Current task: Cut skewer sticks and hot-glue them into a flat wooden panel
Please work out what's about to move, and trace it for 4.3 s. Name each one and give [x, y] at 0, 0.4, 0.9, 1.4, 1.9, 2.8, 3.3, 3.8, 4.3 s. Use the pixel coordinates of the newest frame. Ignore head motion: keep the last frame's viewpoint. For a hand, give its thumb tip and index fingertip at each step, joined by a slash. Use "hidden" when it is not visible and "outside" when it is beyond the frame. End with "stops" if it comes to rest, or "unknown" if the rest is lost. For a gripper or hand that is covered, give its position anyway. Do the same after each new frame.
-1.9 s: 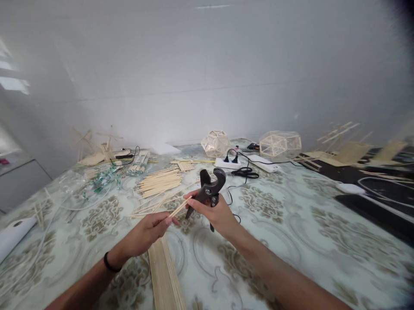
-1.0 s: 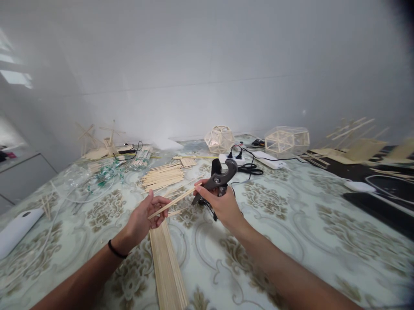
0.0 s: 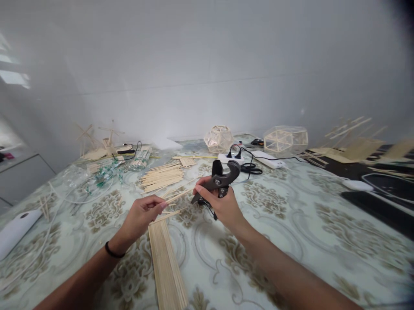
black ratchet cutter: [218, 181] [210, 186] [221, 180] [240, 169] [226, 175] [215, 185] [215, 185] [212, 186] [211, 187]
wooden skewer: [180, 194] [180, 187] [182, 193] [184, 185] [183, 189] [180, 196] stops
right hand: [197, 185]/[197, 188] [201, 186]/[202, 180] [197, 185]/[196, 187] [214, 170]/[216, 171] [203, 178]/[205, 181] [193, 189]/[194, 190] [193, 188]/[192, 190] [192, 190]/[191, 193] [192, 190]/[192, 194]

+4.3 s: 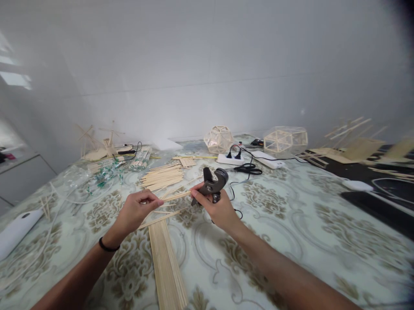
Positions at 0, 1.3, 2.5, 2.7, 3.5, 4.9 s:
black ratchet cutter: [211, 187] [201, 205] [201, 201] [200, 195] [201, 189] [192, 203]
short wooden skewer: [173, 198] [180, 211] [178, 207] [176, 204] [162, 196] [157, 197]
wooden skewer: [177, 195] [183, 208] [181, 205] [177, 201] [163, 196] [163, 201]
left hand: [163, 201]/[159, 207] [170, 213]/[164, 218] [167, 208]/[165, 213] [167, 207]/[165, 213] [156, 197]/[155, 201] [144, 195]/[144, 199]
right hand: [192, 190]/[192, 194] [198, 191]/[195, 186] [200, 193]/[198, 193] [202, 196]/[201, 195] [191, 194]/[207, 206] [185, 209]/[196, 218]

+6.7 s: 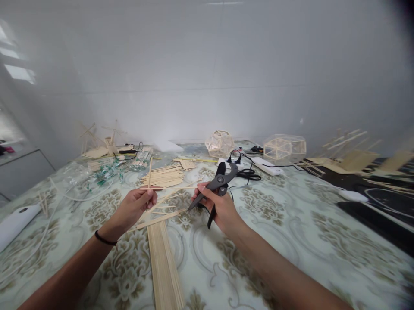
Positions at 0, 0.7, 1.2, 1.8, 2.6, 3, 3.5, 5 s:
black ratchet cutter: [218, 182] [203, 198] [212, 193] [210, 195] [214, 190] [200, 203] [225, 180] [204, 205]
short wooden skewer: [150, 177] [160, 190] [177, 211] [177, 208] [176, 208] [175, 213] [176, 197] [180, 207]
wooden skewer: [173, 194] [172, 196] [181, 207] [180, 204] [180, 205] [178, 212] [181, 193] [184, 204]
left hand: [154, 190]/[159, 195] [160, 199]/[158, 218] [174, 216]/[177, 228] [174, 211]/[168, 228] [172, 210]/[168, 223] [174, 216]/[169, 227] [163, 200]/[164, 207] [165, 207]/[163, 215]
right hand: [199, 186]/[200, 187] [185, 206]/[181, 205] [189, 199]/[187, 204] [190, 198]/[186, 203] [192, 195]/[193, 201] [180, 208]/[181, 213] [201, 185]/[203, 186] [202, 196]/[198, 186]

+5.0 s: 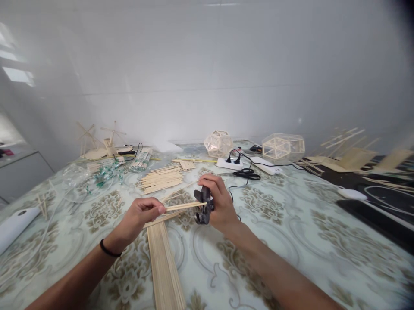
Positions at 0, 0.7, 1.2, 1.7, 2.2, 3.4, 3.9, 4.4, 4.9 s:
black ratchet cutter: [204, 205] [203, 187] [202, 201] [199, 202] [199, 204] [195, 207] [196, 206] [198, 201] [216, 181]
short wooden skewer: [179, 208] [173, 197] [162, 198] [160, 196] [159, 197] [155, 195] [154, 196] [155, 191] [163, 190]
wooden skewer: [183, 205] [175, 194] [164, 198] [164, 197] [163, 200] [162, 203] hidden hidden hidden
wooden skewer: hidden hidden hidden hidden hidden hidden [160, 189] [163, 187] [176, 187]
left hand: [164, 208]/[163, 216] [163, 201]/[163, 209] [157, 198]/[154, 203] [153, 196]/[152, 201] [150, 197]/[150, 198] [140, 194]/[143, 195] [141, 194]/[144, 195] [144, 189]/[147, 191] [153, 193]/[154, 196]
right hand: [202, 197]/[197, 187] [203, 192]/[210, 200] [191, 204]/[205, 213] [190, 205]/[200, 213] [189, 206]/[199, 214] [188, 210]/[194, 215] [187, 208]/[194, 215] [191, 204]/[192, 206] [201, 185]/[200, 183]

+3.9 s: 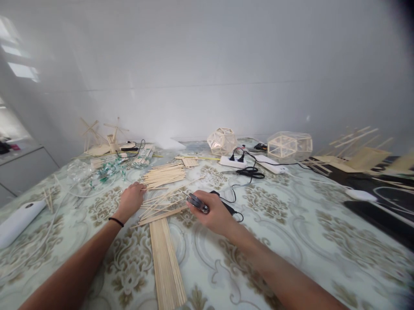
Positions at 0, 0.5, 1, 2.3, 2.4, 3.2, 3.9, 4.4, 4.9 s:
black ratchet cutter: [198, 203] [201, 198] [219, 178] [217, 186] [214, 187] [212, 201] [223, 187] [208, 193] [213, 187]
short wooden skewer: [157, 192] [158, 188] [165, 187] [141, 174] [142, 175] [180, 207] [180, 199] [173, 202] [173, 198]
wooden skewer: [162, 185] [165, 184] [179, 184] [169, 187] [170, 188] [181, 201] [186, 195] [177, 201] [177, 196]
left hand: [143, 190]/[147, 191] [146, 185]/[149, 187] [155, 189]/[157, 192] [149, 184]/[154, 184] [149, 184]/[155, 185] [173, 210]/[171, 223] [171, 202]/[169, 214] [166, 201]/[162, 206] [165, 199]/[160, 205]
right hand: [189, 205]/[196, 211] [193, 201]/[194, 203] [204, 182]/[203, 180] [195, 190]/[196, 193] [194, 191]/[194, 195] [189, 204]/[187, 201] [198, 191]/[197, 193] [189, 199]/[187, 199] [193, 193]/[191, 195]

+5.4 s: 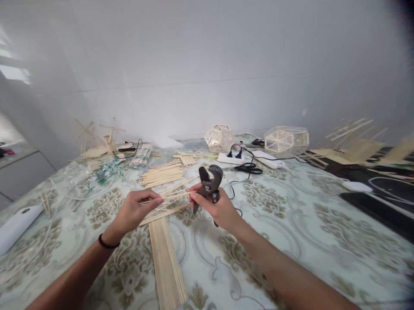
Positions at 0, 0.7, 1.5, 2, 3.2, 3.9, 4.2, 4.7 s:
black ratchet cutter: [208, 185] [190, 195] [204, 198] [204, 199] [214, 183] [213, 183] [212, 184] [209, 186]
short wooden skewer: [171, 197] [161, 181] [170, 194] [179, 206] [177, 204] [166, 194] [164, 194] [165, 202]
wooden skewer: [176, 195] [164, 177] [175, 189] [183, 203] [180, 200] [168, 191] [167, 191] [167, 195]
left hand: [163, 199]/[160, 205] [151, 186]/[144, 197] [156, 197]/[148, 208] [166, 206]/[154, 214] [168, 203]/[155, 213] [158, 196]/[157, 201] [155, 196]/[155, 200] [154, 217]/[155, 209]
right hand: [190, 193]/[189, 194] [182, 205]/[187, 212] [203, 197]/[196, 185] [204, 193]/[200, 186] [196, 186]/[202, 196] [194, 187]/[199, 194] [193, 189]/[197, 196] [191, 192]/[195, 198]

